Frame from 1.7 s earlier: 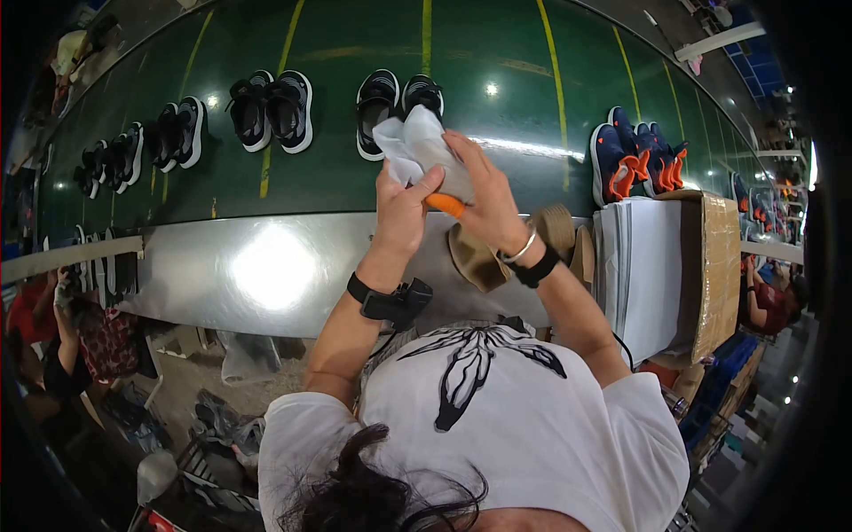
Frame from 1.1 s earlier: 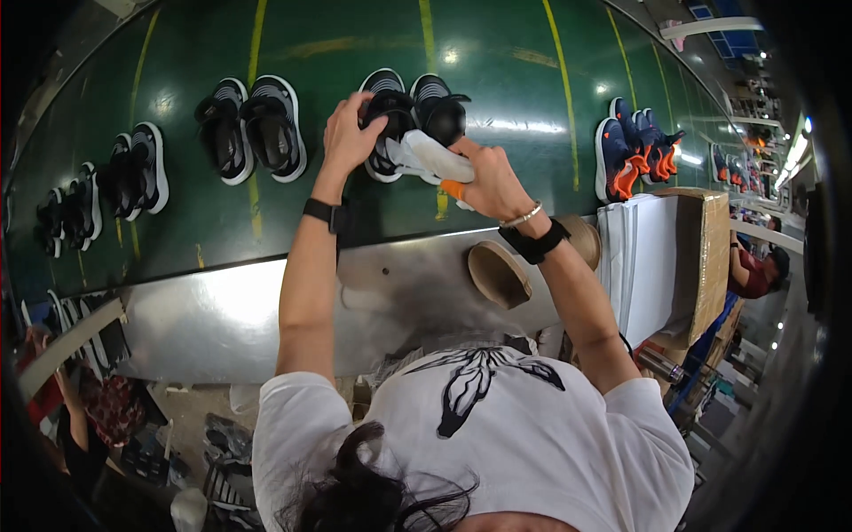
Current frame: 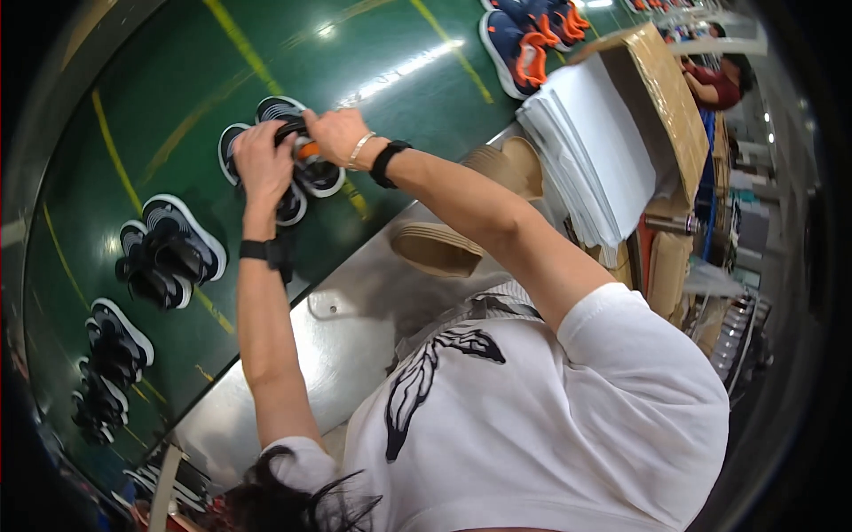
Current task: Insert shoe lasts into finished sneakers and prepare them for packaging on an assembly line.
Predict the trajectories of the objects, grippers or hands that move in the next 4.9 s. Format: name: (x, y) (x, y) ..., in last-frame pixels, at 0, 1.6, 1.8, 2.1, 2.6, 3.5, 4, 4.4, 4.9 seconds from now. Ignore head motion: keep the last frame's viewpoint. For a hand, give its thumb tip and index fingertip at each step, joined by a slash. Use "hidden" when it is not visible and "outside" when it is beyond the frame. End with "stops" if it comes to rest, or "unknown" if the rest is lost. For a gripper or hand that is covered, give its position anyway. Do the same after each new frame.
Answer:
black sneaker with white sole: (260, 176) (260, 176) (260, 176) (260, 176) (260, 176) (340, 105) stops
black sneaker with white sole: (304, 146) (375, 82) stops
tissue-wrapped shoe insert: (307, 150) (399, 88) stops
tissue-wrapped shoe insert: hidden (683, 127) (666, 134) (655, 118) (536, 169) (358, 114) (354, 109) stops
left hand: (293, 136)/(283, 122) (621, 230)/(632, 195) (653, 153)/(648, 135) (649, 143)/(639, 102) (539, 188)/(500, 137) (338, 105)/(325, 96) (335, 105)/(322, 96) (337, 105)/(319, 101) (345, 106)/(327, 99)
right hand: (317, 145)/(318, 121) (703, 115)/(729, 110) (702, 146)/(729, 135) (686, 185)/(734, 149) (524, 129)/(538, 99) (362, 126)/(355, 94) (372, 103)/(370, 86) (362, 115)/(360, 102) (364, 118)/(360, 98)

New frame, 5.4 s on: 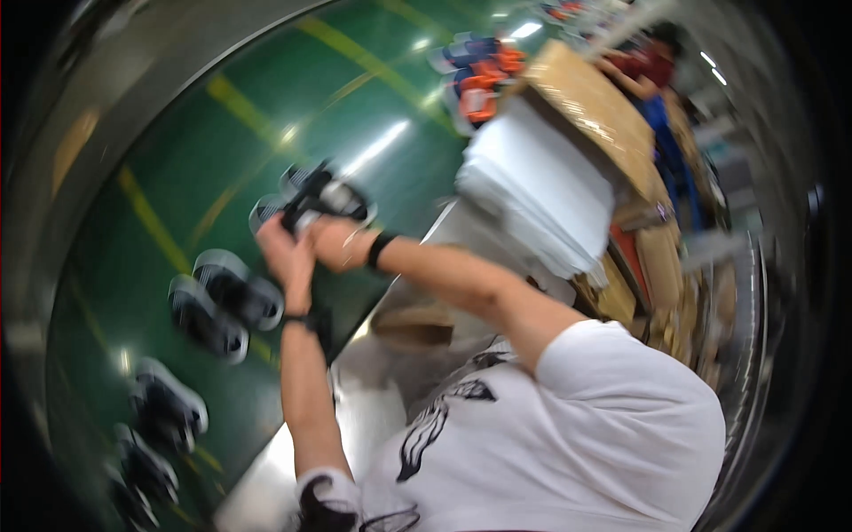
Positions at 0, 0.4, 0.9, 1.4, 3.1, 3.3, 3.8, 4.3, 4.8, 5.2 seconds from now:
black sneaker with white sole: (277, 217) (305, 213) (387, 180) stops
tissue-wrapped shoe insert: (344, 184) (379, 146) stops
navy and orange sneaker: hidden hidden hidden hidden (578, 136) (577, 135) (646, 99) (595, 83) (274, 434) (286, 465)
navy and orange sneaker: hidden hidden hidden hidden (576, 100) (573, 103) (647, 88) (561, 169) (292, 382) (294, 420)
navy and orange sneaker: hidden hidden hidden hidden (607, 143) (608, 144) (641, 122) (597, 148) (356, 289) (314, 385)
navy and orange sneaker: hidden hidden hidden hidden (587, 127) (588, 130) (622, 125) (639, 33) (423, 296) (354, 352)
stack of brown cardboard inserts: hidden (460, 242) hidden hidden hidden hidden hidden (476, 251) stops
left hand: (302, 230)/(280, 214) (289, 215)/(268, 197) (580, 125)/(584, 101) (619, 150)/(613, 134) (581, 121)/(590, 104) (578, 118)/(586, 106) (647, 82)/(648, 82) (628, 35)/(630, 31) (319, 420)/(316, 411) (334, 455)/(333, 445)
right hand: (325, 253)/(320, 246) (492, 274)/(484, 252) (596, 276)/(599, 260) (619, 304)/(620, 296) (604, 141)/(603, 125) (605, 141)/(605, 125) (643, 137)/(643, 128) (650, 65)/(651, 55) (467, 281)/(456, 288) (375, 346)/(367, 354)

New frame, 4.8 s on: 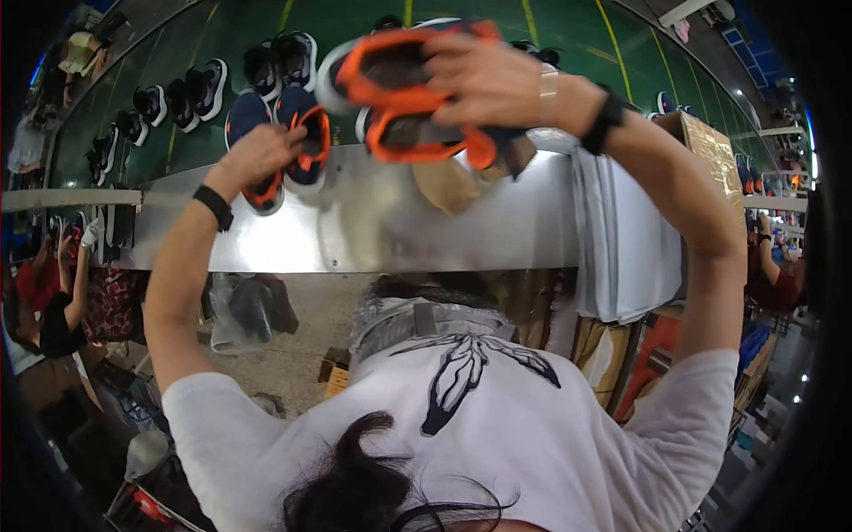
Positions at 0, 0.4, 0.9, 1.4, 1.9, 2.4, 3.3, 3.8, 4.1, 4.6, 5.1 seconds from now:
navy and orange sneaker: (253, 149) (231, 176) (230, 194) stops
navy and orange sneaker: (304, 136) (273, 156) (267, 166) stops
navy and orange sneaker: (399, 69) (312, 146) (314, 151) (314, 151) (314, 151) (314, 151) (314, 151) (314, 151) (314, 151) (314, 151) (316, 145)
navy and orange sneaker: (439, 136) (356, 156) (366, 149) stops
stack of brown cardboard inserts: (509, 157) (509, 163) (509, 169) (485, 178) stops
brown cardboard shoe insert: hidden hidden hidden (583, 193) (569, 201) (591, 106) (416, 12) outside (506, 58) (435, 158) (397, 154)
white tissue sheet: hidden hidden hidden hidden (620, 205) (605, 117) (459, 70) (456, 22) (429, 46) (435, 158) (391, 155)
left hand: (286, 154)/(292, 148) (262, 188)/(270, 177) (508, 193)/(511, 143) (530, 176)/(533, 148) (551, 212)/(555, 191) (553, 167)/(582, 130) (441, 76)/(428, 60) (464, 210)/(466, 174) (408, 54)/(431, 47) (448, 177)/(439, 139) (328, 189)/(320, 168)
right hand: (469, 113)/(455, 105) (374, 141)/(363, 139) (516, 170)/(524, 160) (603, 165)/(594, 165) (624, 182)/(623, 170) (562, 125)/(586, 57) (551, 26)/(503, 5) outside (448, 70)/(544, 20) (431, 130)/(456, 89) (417, 180)/(429, 142)

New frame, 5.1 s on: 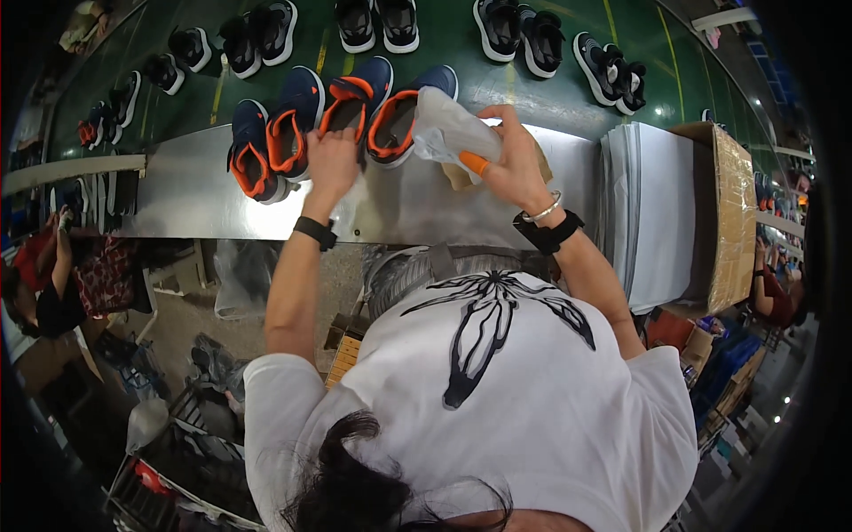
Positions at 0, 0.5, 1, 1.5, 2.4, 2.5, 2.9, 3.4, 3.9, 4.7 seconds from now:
navy and orange sneaker: (351, 106) (397, 154) (396, 149) (404, 157) stops
brown cardboard shoe insert: (457, 130) (409, 152) (413, 162) stops
white tissue sheet: (450, 130) (409, 152) (413, 162) stops
brown cardboard shoe insert: hidden hidden hidden hidden (581, 235) (580, 218) (646, 132) (668, 143) (420, 175) (289, 184)
white tissue sheet: hidden hidden hidden hidden (642, 209) (639, 193) (654, 134) (593, 119) (407, 157) (287, 186)
left hand: (361, 154)/(355, 131) (388, 145)/(377, 139) (395, 151)/(390, 138) (417, 145)/(396, 113) (577, 235)/(587, 211) (580, 222)/(586, 193) (639, 173)/(640, 137) (571, 128)/(588, 119) (418, 182)/(406, 126) (271, 149)/(265, 148)
right hand: (468, 159)/(485, 120) (417, 179)/(425, 138) (423, 201)/(420, 185) (540, 157)/(547, 146) (652, 199)/(655, 187) (655, 184)/(655, 175) (628, 143)/(669, 111) (631, 144)/(694, 122) (434, 96)/(444, 83) (302, 169)/(306, 139)

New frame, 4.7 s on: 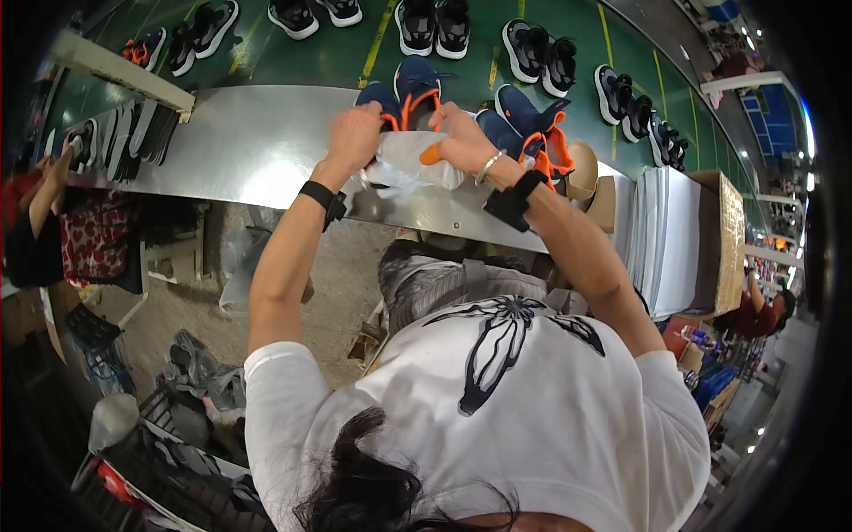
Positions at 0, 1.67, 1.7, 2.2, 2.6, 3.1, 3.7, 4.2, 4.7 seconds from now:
navy and orange sneaker: (377, 113) (418, 158) stops
stack of brown cardboard inserts: (580, 170) (580, 170) (580, 170) (580, 170) (601, 169) (620, 191) (614, 184) (565, 192) (565, 192)
brown cardboard shoe insert: (413, 160) (433, 160) stops
white tissue sheet: (407, 162) (433, 160) stops
brown cardboard shoe insert: hidden hidden hidden hidden hidden (631, 152) (670, 176) (661, 241) (707, 144)
white tissue sheet: hidden hidden hidden hidden hidden hidden (695, 236) (663, 222) (710, 181)
left hand: (377, 123)/(371, 120) (581, 216)/(588, 195) (592, 229)/(606, 201) (606, 214)/(617, 178) (609, 176)/(607, 172) (619, 148)/(617, 146) (655, 171)/(655, 174) (648, 229)/(647, 229) (679, 177)/(687, 158)
right hand: (430, 148)/(437, 122) (612, 198)/(624, 196) (617, 204)/(628, 203) (602, 216)/(598, 215) (618, 180)/(627, 157) (654, 189)/(649, 171) (665, 184)/(674, 175) (669, 214)/(668, 210) (695, 157)/(714, 136)

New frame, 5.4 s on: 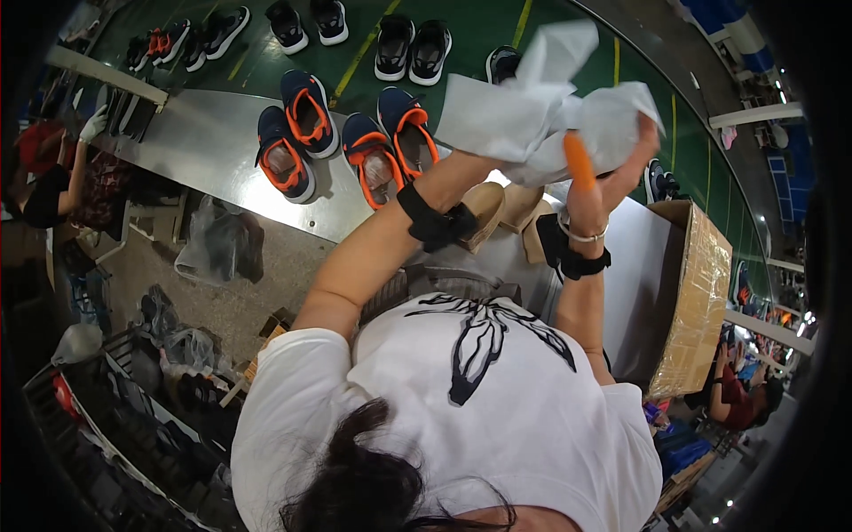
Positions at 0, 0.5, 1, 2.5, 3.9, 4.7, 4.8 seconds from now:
navy and orange sneaker: (409, 134) (409, 134) (422, 152) (422, 133) stops
brown cardboard shoe insert: (599, 130) (461, 95) (431, 161) (435, 153) hidden hidden hidden
white tissue sheet: (546, 113) (458, 89) (431, 160) (435, 153) hidden hidden hidden
brown cardboard shoe insert: hidden hidden hidden (544, 183) (473, 126) (327, 126) (326, 127)
white tissue sheet: hidden hidden hidden (611, 265) (474, 138) (327, 126) (326, 127)
left hand: (530, 105)/(538, 103) (454, 110)/(453, 86) (413, 132)/(417, 112) (544, 190)/(549, 185) (478, 140)/(457, 77) (319, 105)/(320, 97) (318, 105)/(318, 98)
right hand: (567, 125)/(631, 108) (454, 133)/(491, 74) (432, 164)/(453, 139) (645, 265)/(644, 254) (470, 72)/(500, 46) (329, 143)/(344, 111) (323, 146)/(340, 113)

